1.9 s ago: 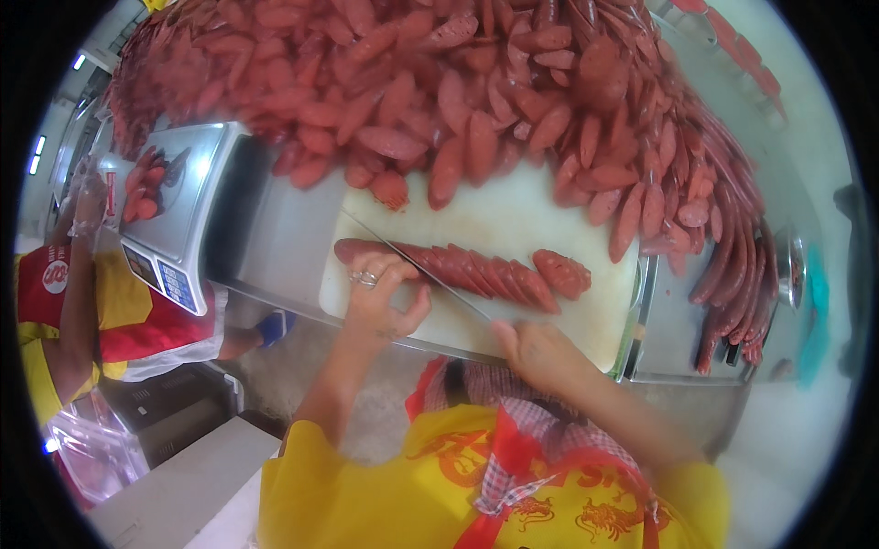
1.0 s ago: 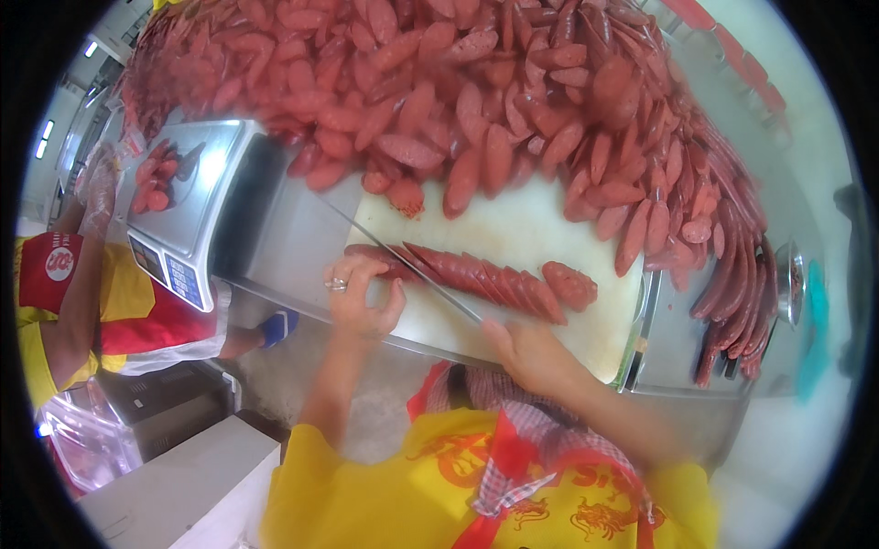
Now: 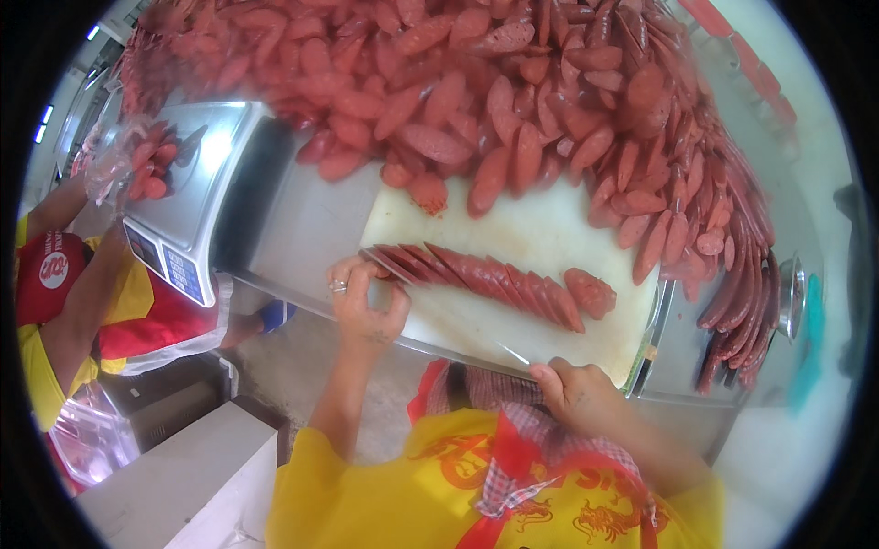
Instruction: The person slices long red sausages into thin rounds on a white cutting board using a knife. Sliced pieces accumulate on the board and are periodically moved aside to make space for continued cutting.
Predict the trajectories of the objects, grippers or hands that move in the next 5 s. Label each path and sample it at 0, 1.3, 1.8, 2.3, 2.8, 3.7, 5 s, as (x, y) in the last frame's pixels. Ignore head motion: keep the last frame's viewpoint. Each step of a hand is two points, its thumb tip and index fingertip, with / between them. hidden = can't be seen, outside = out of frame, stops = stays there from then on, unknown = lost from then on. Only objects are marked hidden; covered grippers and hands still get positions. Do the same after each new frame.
long kitchen knife: (467, 327) (623, 363) (663, 296) (727, 318) (741, 330) (760, 345) (583, 327)
diagonally sliced red sausage: (481, 276) (582, 305) (648, 189) hidden hidden hidden hidden
short red sausage: hidden hidden hidden hidden (792, 235) (787, 246) (547, 308)
left hand: (391, 286)/(383, 270) (567, 273)/(529, 239) (657, 213)/(623, 141) (704, 137)/(694, 85) (597, 278)/(636, 217) (764, 235)/(765, 214) (519, 325)/(531, 284)
right hand: (532, 370)/(547, 376) (654, 392)/(639, 430) (687, 316)/(657, 364) (723, 367)/(682, 387) (735, 375)/(698, 391) (748, 389)/(722, 396) (627, 387)/(612, 403)

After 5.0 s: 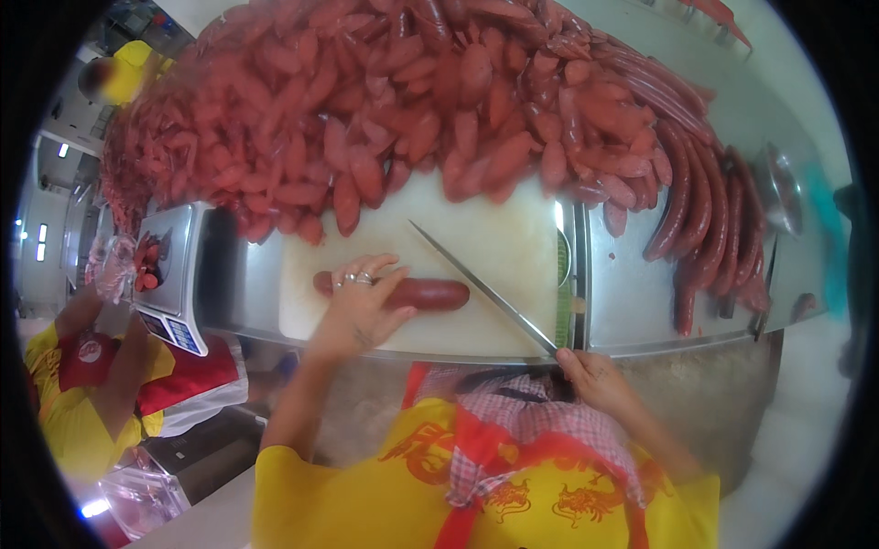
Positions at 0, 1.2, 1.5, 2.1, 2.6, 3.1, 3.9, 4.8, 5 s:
long kitchen knife: (497, 299) (519, 324) (514, 324) (517, 344) (470, 311) (398, 276) (437, 308) (426, 292) (456, 307)
short red sausage: (393, 290) (388, 285) (385, 285) (380, 281) (382, 283) (380, 282) (373, 288) (388, 289) (396, 292)
left hand: (408, 312)/(406, 274) (429, 296)/(422, 292) (431, 300)/(424, 296) (432, 304)/(422, 297) (417, 305)/(411, 295) (410, 306)/(406, 301) (386, 306)/(380, 297) (387, 307)/(352, 279) (399, 307)/(371, 290)
right hand: (561, 350)/(565, 370) (595, 365)/(607, 376) (579, 354)/(600, 366) (591, 391)/(610, 407) (540, 353)/(563, 371) (456, 317)/(481, 324) (494, 345)/(513, 350) (496, 324)/(522, 345) (533, 347)/(556, 365)

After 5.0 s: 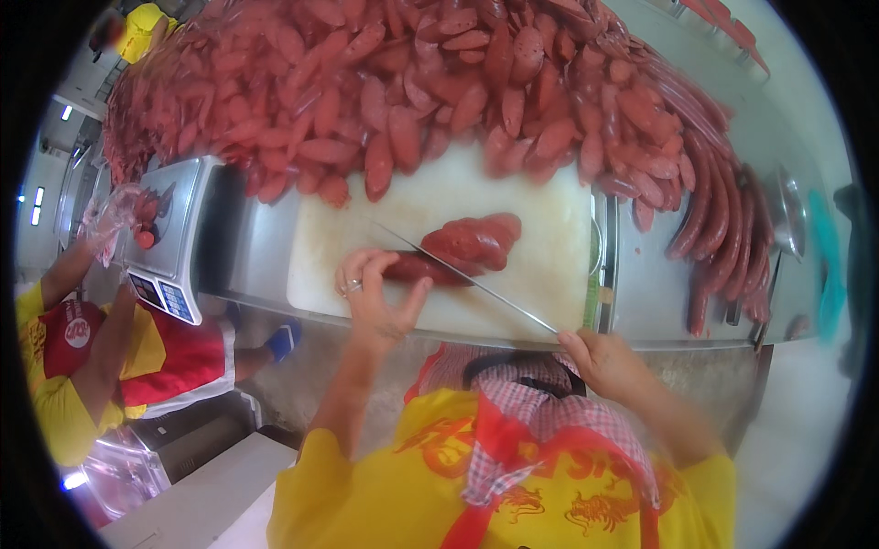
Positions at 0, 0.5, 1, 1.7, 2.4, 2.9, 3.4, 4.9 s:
long kitchen knife: (483, 287) (461, 279) (512, 307) (467, 287) (456, 290) (393, 259) (441, 304) (684, 137)
short red sausage: (433, 262) (434, 256) (433, 256) (438, 251) (436, 251) (438, 250) (439, 251) (572, 25)
left hand: (423, 282)/(396, 260) (422, 287)/(417, 278) (429, 286)/(420, 274) (417, 286)/(408, 273) (402, 285)/(395, 270) (396, 288)/(389, 275) (390, 289)/(383, 277) (589, 43)/(556, 9)
right hand: (564, 333)/(578, 354) (525, 314)/(546, 326) (592, 353)/(611, 365) (546, 334)/(563, 347) (532, 337)/(551, 349) (450, 297)/(470, 305) (491, 340)/(515, 348) (711, 207)/(690, 254)

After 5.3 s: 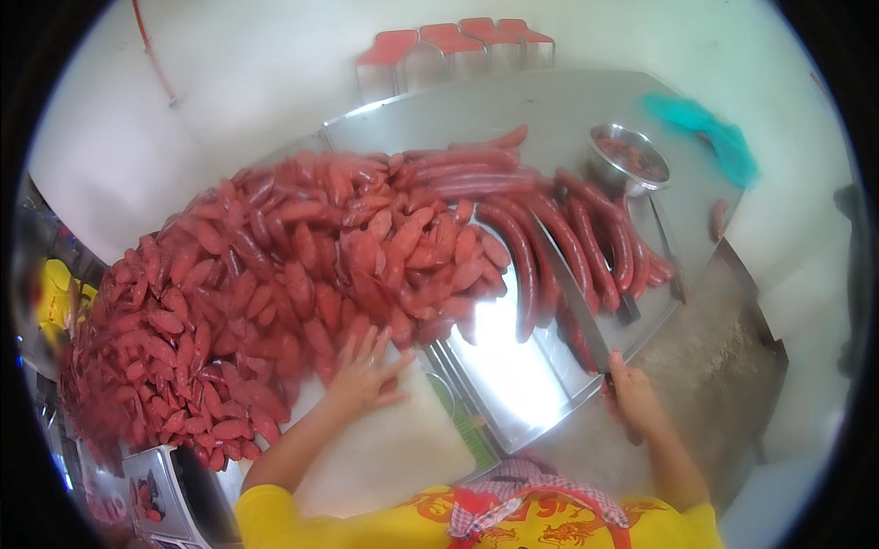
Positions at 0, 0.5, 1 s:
long kitchen knife: (577, 305) (601, 263) (632, 275)
left hand: (405, 396)/(411, 355) (445, 198)/(439, 184) (456, 193)/(458, 168)
right hand: (615, 352)/(607, 393) (649, 308)/(641, 349) (667, 320)/(650, 358)

